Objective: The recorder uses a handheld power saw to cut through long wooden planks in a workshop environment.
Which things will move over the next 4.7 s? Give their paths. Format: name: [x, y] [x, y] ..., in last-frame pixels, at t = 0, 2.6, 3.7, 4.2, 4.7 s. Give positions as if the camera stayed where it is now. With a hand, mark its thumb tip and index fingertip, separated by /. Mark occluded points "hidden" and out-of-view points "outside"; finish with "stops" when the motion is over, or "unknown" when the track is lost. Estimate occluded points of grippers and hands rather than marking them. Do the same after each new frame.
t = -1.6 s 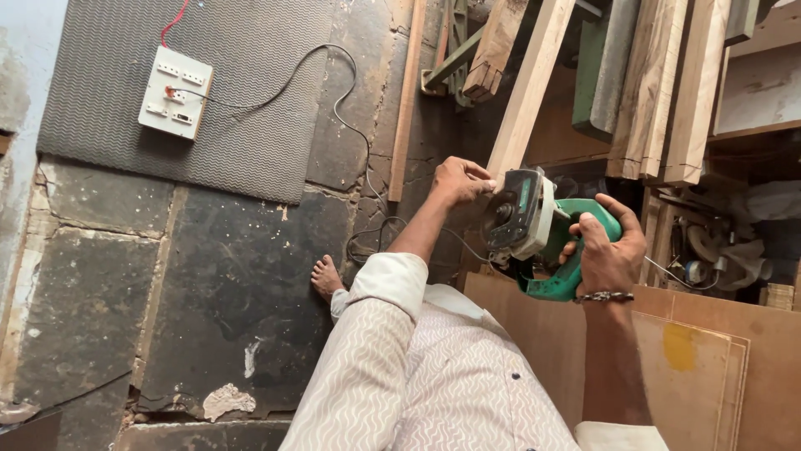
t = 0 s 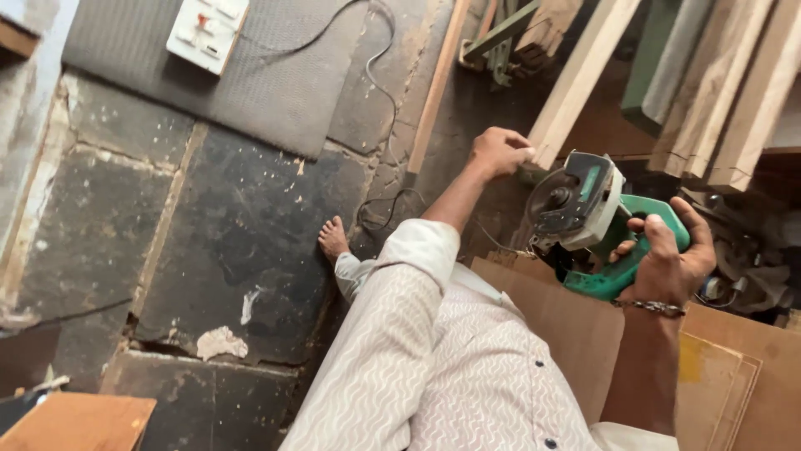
green handheld circular saw: [601, 225] [491, 294] [584, 314] [605, 314] [487, 342]
long pale wooden plank: [582, 75] outside outside outside outside
dark-veined knotty wooden plank: [547, 28] [547, 28] [547, 28] [547, 28] outside
left hand: [532, 153]/[529, 145] [509, 178]/[497, 164] [636, 266]/[598, 248] [633, 185]/[618, 182] [580, 98]/[565, 117]
right hand: [656, 219]/[676, 198] [514, 325]/[507, 324] [584, 354]/[599, 343] [629, 365]/[660, 353] [525, 398]/[537, 389]

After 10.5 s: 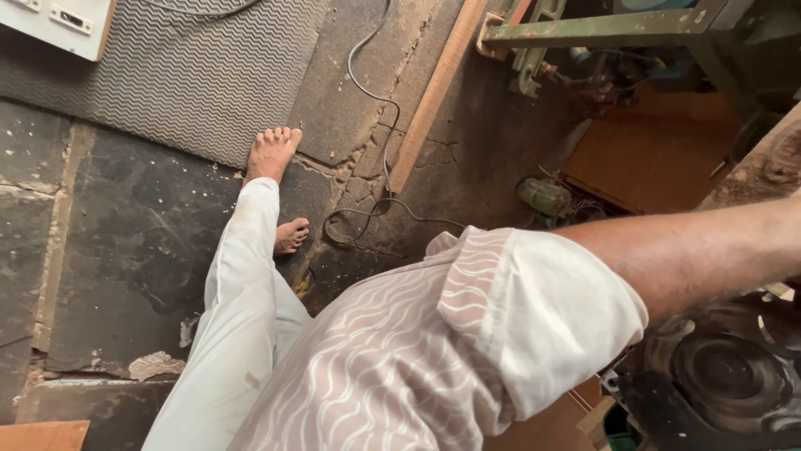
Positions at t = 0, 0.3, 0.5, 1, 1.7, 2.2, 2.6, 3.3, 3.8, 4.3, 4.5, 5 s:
green handheld circular saw: hidden [707, 379] [574, 366] outside outside outside [722, 447] [747, 432] [718, 426] outside outside outside
long pale wooden plank: hidden hidden [788, 83] [788, 83] [788, 83] outside outside outside [793, 152] [735, 141] outside outside
dark-veined knotty wooden plank: [763, 163] [773, 124] outside stops
left hand: [280, 144]/[289, 133] [303, 150]/[316, 136] [646, 287]/[651, 252] outside/[609, 394] outside/[643, 415] [712, 249]/[669, 227] [716, 249]/[679, 232] [734, 246]/[691, 232] [724, 254]/[691, 237] [647, 212]/[652, 208] [729, 235]/[706, 221] [734, 232]/[713, 198]

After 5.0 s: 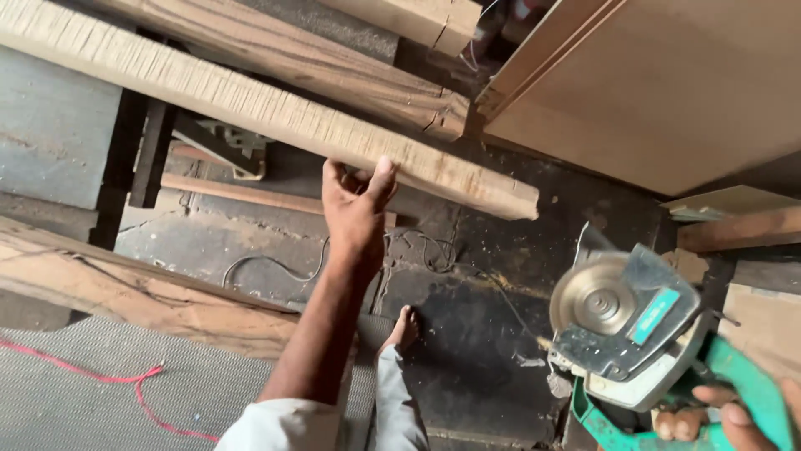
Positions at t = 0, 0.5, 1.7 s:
green handheld circular saw: [651, 345] [643, 326] [587, 290]
long pale wooden plank: [250, 108] [275, 111] [275, 142]
left hand: [387, 164]/[359, 152] [411, 147]/[387, 138] [416, 142]/[385, 140]
right hand: [718, 400]/[696, 371] [742, 400]/[701, 385] [640, 352]/[706, 331]

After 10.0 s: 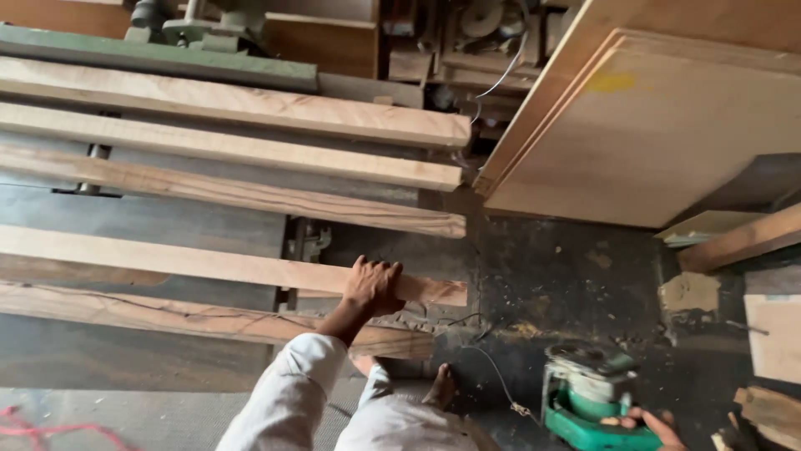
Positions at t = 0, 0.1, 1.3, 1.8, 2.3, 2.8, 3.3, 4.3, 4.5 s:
green handheld circular saw: hidden [590, 392] [548, 313] [542, 310] [544, 302] [551, 254] [623, 331] [555, 327] [550, 315]
long pale wooden plank: [213, 264] [229, 262] [261, 235] [260, 238] [261, 230] [248, 229] [259, 241] [275, 238] [273, 237]
left hand: [406, 306]/[400, 264] [431, 303]/[419, 259] [443, 297]/[440, 276] [443, 301]/[441, 277] [440, 301]/[444, 274] [455, 291]/[452, 282] [452, 286]/[449, 256] [457, 287]/[462, 269] [459, 285]/[463, 268]

